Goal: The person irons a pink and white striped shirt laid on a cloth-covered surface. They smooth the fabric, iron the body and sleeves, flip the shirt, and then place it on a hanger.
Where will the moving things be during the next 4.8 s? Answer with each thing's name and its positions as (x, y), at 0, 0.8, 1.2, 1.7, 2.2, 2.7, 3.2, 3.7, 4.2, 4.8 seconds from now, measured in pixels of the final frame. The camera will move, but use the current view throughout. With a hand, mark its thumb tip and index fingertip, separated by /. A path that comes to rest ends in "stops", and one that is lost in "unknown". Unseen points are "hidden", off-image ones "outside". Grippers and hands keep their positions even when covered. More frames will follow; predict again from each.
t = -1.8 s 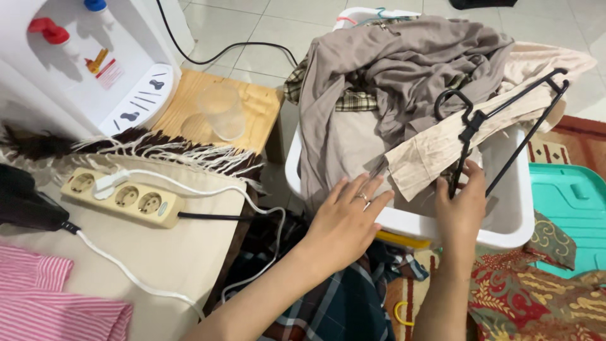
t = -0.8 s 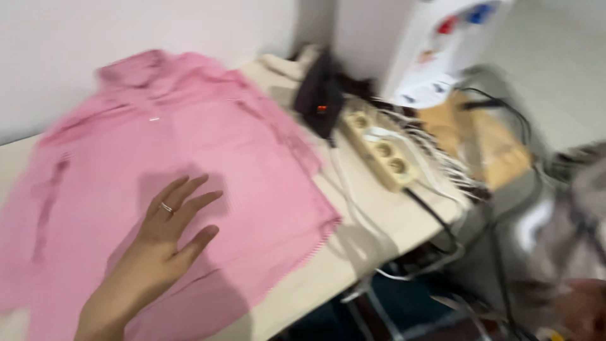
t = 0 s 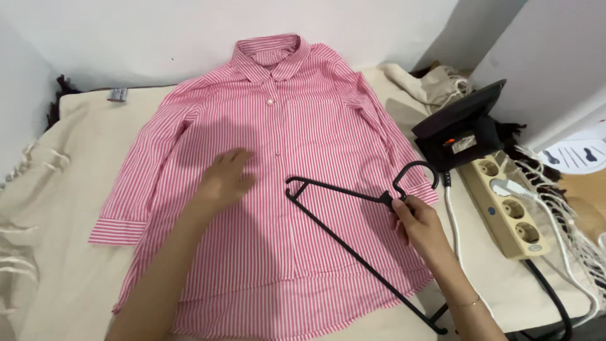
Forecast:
black plastic hanger: (374, 232) (370, 220) (441, 307) (441, 285) (319, 216) stops
pink and white striped shirt: (279, 185) (284, 189) (291, 258) (293, 266) (295, 229) (297, 228) (296, 232) stops
left hand: (255, 178)/(253, 151) (191, 189)/(170, 176) (168, 329)/(172, 295) (240, 218)/(244, 210) (267, 144)/(268, 135) (269, 149)/(266, 140) (272, 152)/(269, 145) (277, 149)/(275, 142) stops
right hand: (393, 198)/(393, 214) (396, 207)/(404, 193) (470, 302)/(475, 284) (488, 273)/(476, 239) (322, 190)/(317, 169) (284, 146)/(277, 139) (283, 150)/(284, 145) (283, 146)/(284, 146) (286, 157)/(286, 151) (283, 152)/(280, 144)

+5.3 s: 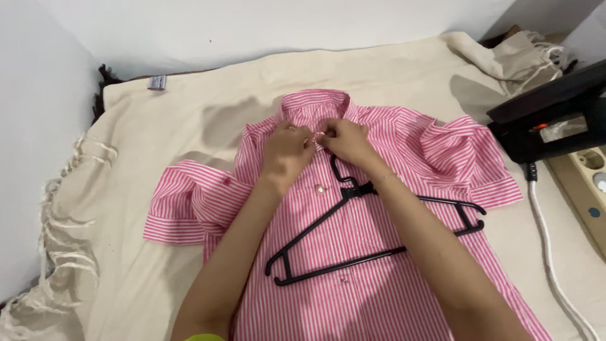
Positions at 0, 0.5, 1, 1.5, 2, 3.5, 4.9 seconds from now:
black plastic hanger: (365, 224) (368, 223) (362, 258) (385, 293) (327, 31) (392, 114) (347, 123)
pink and white striped shirt: (336, 239) (339, 239) (338, 241) (341, 246) (341, 226) (340, 256) (337, 236)
left hand: (312, 143)/(308, 140) (295, 134)/(296, 130) (341, 165)/(359, 151) (311, 124)/(311, 110) (288, 122)/(281, 98) (238, 136)/(270, 98) (324, 127)/(319, 121)
right hand: (318, 139)/(322, 137) (348, 192)/(371, 188) (349, 227)/(366, 209) (353, 234)/(359, 223) outside (435, 6)/outside (359, 141)/(361, 134)

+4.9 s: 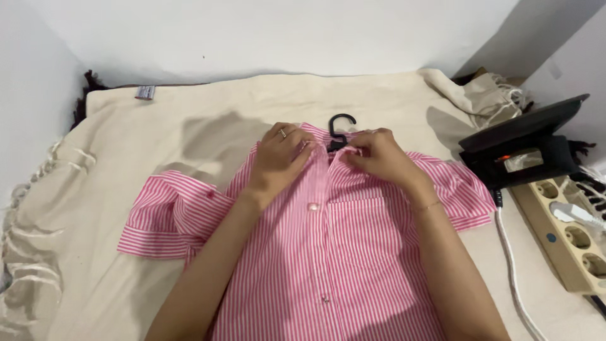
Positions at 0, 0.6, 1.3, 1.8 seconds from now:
left hand: (313, 146)/(309, 141) (329, 164)/(324, 155) (324, 168)/(319, 163) (325, 164)/(322, 155)
right hand: (345, 161)/(347, 155) (342, 163)/(325, 141) (344, 161)/(332, 153) (335, 159)/(329, 152)

